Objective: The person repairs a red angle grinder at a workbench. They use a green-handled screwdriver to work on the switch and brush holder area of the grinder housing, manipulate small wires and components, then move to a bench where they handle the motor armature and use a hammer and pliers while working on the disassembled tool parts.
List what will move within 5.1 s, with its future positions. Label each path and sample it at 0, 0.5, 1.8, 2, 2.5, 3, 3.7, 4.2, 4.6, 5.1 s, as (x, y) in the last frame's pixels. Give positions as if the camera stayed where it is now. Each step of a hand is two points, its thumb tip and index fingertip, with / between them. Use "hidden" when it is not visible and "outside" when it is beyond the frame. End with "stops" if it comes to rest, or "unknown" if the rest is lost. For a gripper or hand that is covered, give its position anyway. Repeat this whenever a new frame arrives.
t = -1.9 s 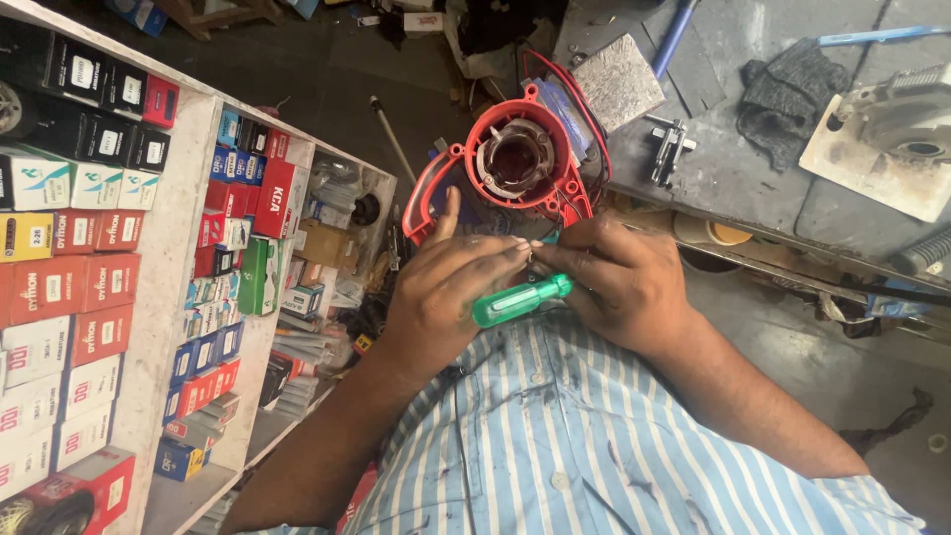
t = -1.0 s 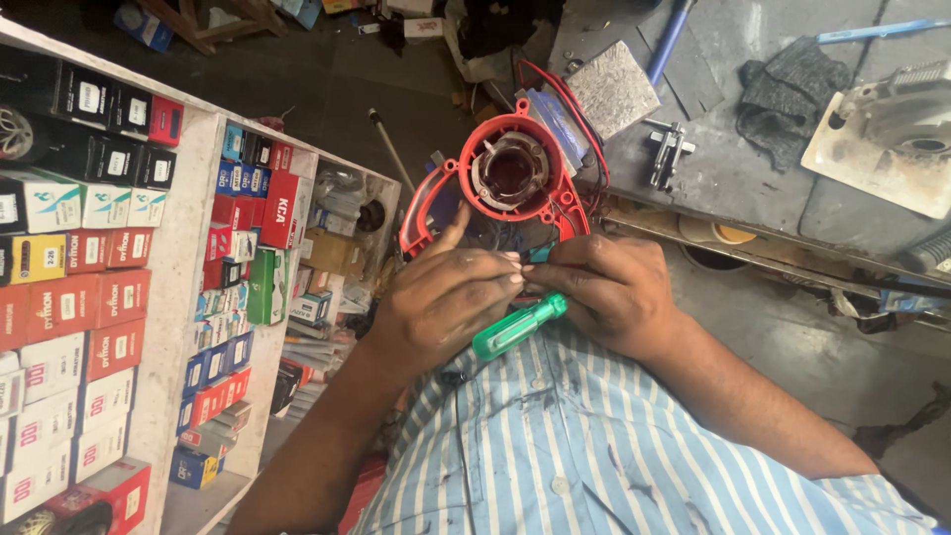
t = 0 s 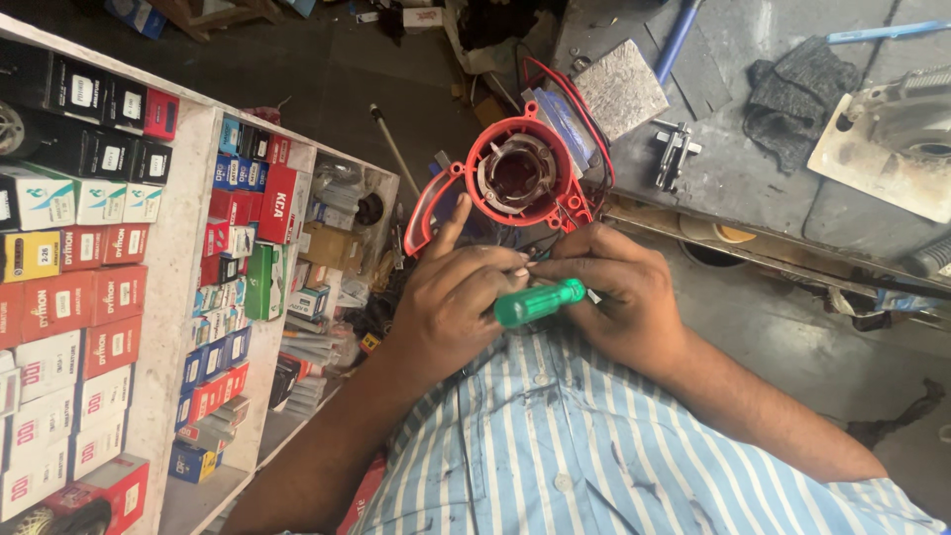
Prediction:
green-handled screwdriver: (547, 299) (645, 234) (648, 266) (632, 272) (592, 302) (605, 277) (594, 277) (607, 246) (580, 270) (586, 312)
black switch with teal trigger: (541, 259) (548, 276) (549, 283) (549, 284) (546, 279) (543, 277) (531, 276) (542, 274) hidden hidden
left hand: (529, 282)/(509, 289) (522, 305)/(529, 288) (528, 294)/(528, 277) (528, 293)/(528, 278) (520, 290)/(528, 276) (517, 289)/(524, 272) (518, 283)/(531, 253) (518, 269)/(527, 244) (629, 379)/(613, 289) (638, 439)/(685, 386)
right hand: (559, 290)/(538, 265) (622, 275)/(598, 238) (575, 283)/(603, 201) (561, 290)/(583, 219) (537, 306)/(582, 263) (557, 282)/(570, 251) (550, 281)/(550, 268) (544, 264)/(578, 272) (568, 272)/(585, 273) (564, 280)/(589, 243)

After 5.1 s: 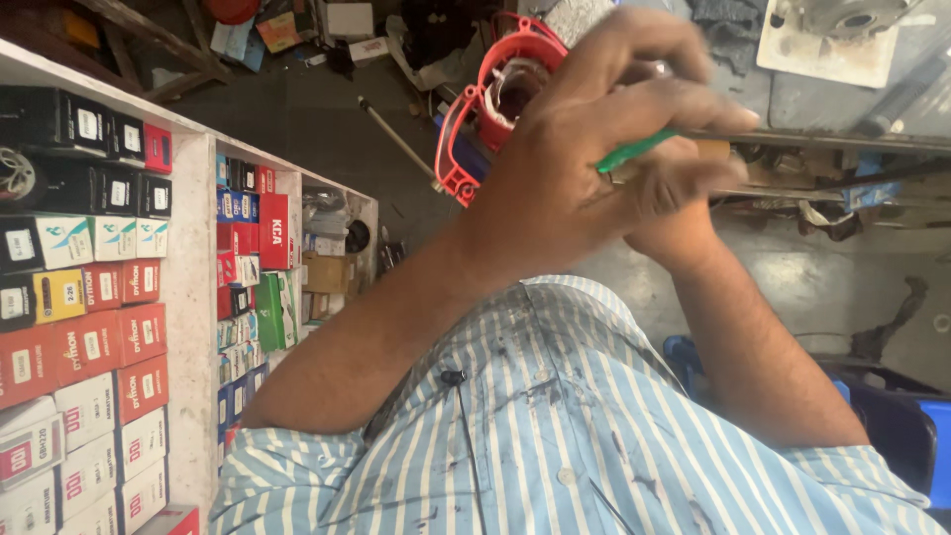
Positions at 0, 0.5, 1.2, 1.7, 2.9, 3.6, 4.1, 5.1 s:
green-handled screwdriver: (624, 155) (605, 158) (598, 163) hidden hidden hidden (575, 112) (589, 219)
left hand: (712, 182)/(741, 113) (679, 190)/(697, 85) (663, 169)/(689, 86) (642, 156)/(666, 86) (577, 138)/(587, 166) (615, 144)/(605, 174) (612, 150)/(570, 23) (617, 224)/(632, 209)
right hand: (586, 169)/(602, 125) (582, 189)/(569, 139) (574, 194)/(579, 162) (569, 182)/(558, 159) (593, 155)/(560, 158) (592, 166)/(564, 155) (596, 160)/(568, 162) (594, 160)/(568, 164)

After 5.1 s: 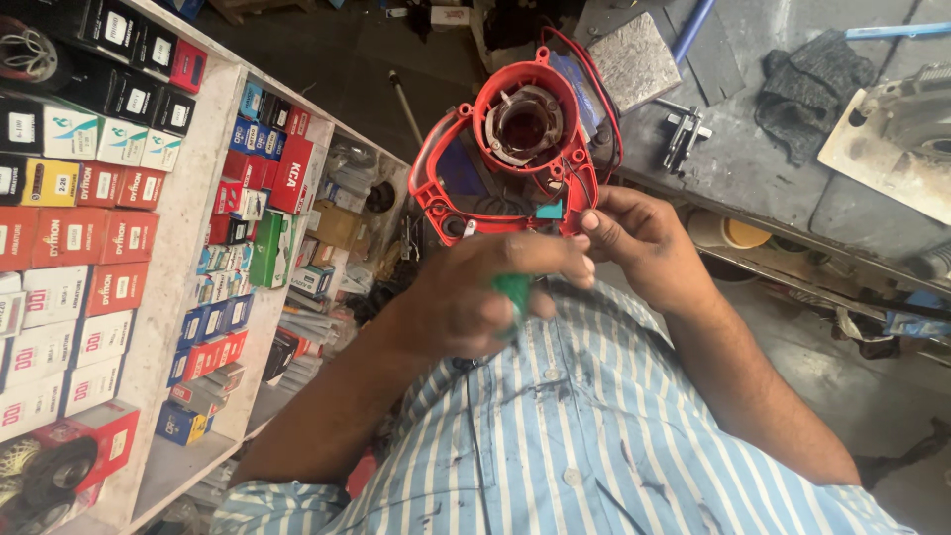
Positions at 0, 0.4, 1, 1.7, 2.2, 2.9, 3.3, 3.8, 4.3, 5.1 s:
green-handled screwdriver: (514, 294) (556, 381) (477, 181) (512, 240) (551, 225) (544, 232) (554, 239) (557, 215) (541, 236) (498, 248)
left hand: (561, 302)/(535, 312) (580, 415)/(576, 485) (530, 245)/(502, 143) (598, 276)/(533, 193) (397, 236)/(428, 222) (500, 250)/(511, 235) (498, 261)/(501, 246) (497, 250)/(506, 240) (514, 255)/(507, 239) (518, 257)/(510, 240)
right hand: (589, 214)/(566, 207) (588, 215)/(563, 207) (593, 218)/(569, 212) (561, 350)/(574, 214) (551, 289)/(572, 220) (594, 262)/(579, 232) (596, 286)/(593, 230) (633, 217)/(588, 171) (545, 285)/(596, 227) (504, 271)/(546, 244)

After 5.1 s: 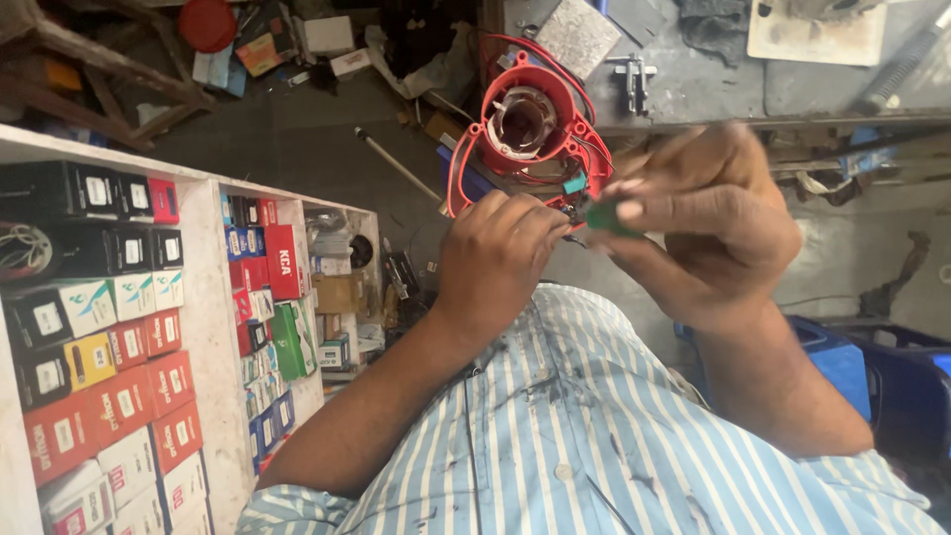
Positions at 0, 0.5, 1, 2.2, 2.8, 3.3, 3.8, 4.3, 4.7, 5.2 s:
green-handled screwdriver: (606, 217) (628, 213) hidden hidden (762, 92) (726, 5) stops
left hand: (568, 234)/(557, 222) (564, 233)/(558, 224) (563, 230)/(557, 224) (564, 233)/(559, 222) (566, 232)/(560, 218) (533, 242)/(543, 230) (598, 227)/(581, 165) (586, 220)/(572, 188) (592, 232)/(571, 167) (594, 234)/(573, 165)
right hand: (601, 239)/(630, 201) (624, 195)/(680, 213) (743, 225)/(689, 241) (777, 177)/(682, 200) (841, 60)/(794, 53) (677, 53)/outside (612, 225)/(599, 185) (614, 231)/(609, 194) (606, 226)/(616, 195) (608, 228)/(609, 189)

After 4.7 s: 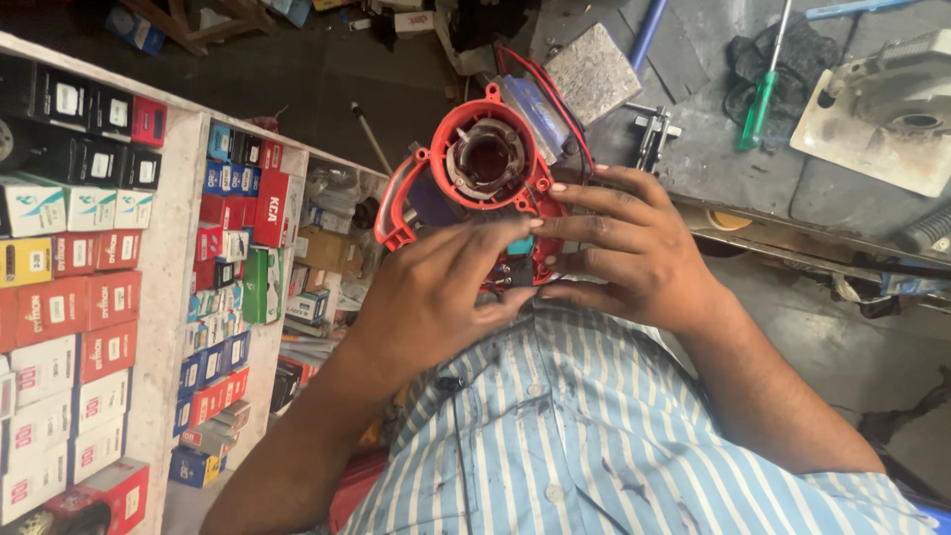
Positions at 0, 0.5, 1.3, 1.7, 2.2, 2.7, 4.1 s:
left hand: (524, 298)/(511, 227) (521, 303)/(503, 229) (502, 273)/(493, 235) (509, 321)/(500, 286) (529, 290)/(520, 268) (498, 275)/(502, 242) (487, 314)/(492, 310)
right hand: (546, 294)/(564, 266) (547, 297)/(554, 259) (561, 258)/(561, 251) (559, 281)/(554, 269) (564, 277)/(557, 270) (563, 278)/(547, 269) (523, 262)/(521, 241)

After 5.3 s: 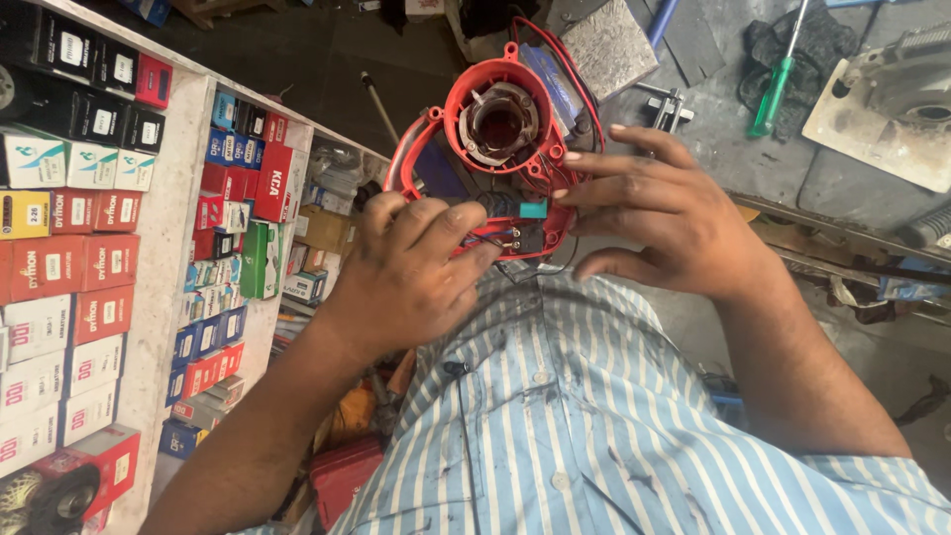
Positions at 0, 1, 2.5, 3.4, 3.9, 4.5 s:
black switch with teal trigger: (530, 229) (530, 229) (531, 227) (530, 223) (517, 198) (522, 209)
left hand: (489, 273)/(486, 249) (521, 284)/(507, 247) (507, 281)/(524, 263) (516, 261)/(494, 262) (513, 234)/(507, 221) (513, 267)/(514, 255)
right hand: (577, 271)/(579, 231) (568, 273)/(565, 203) (552, 255)/(556, 217) (547, 264)/(553, 228) (544, 262)/(557, 231) (552, 257)/(558, 227)

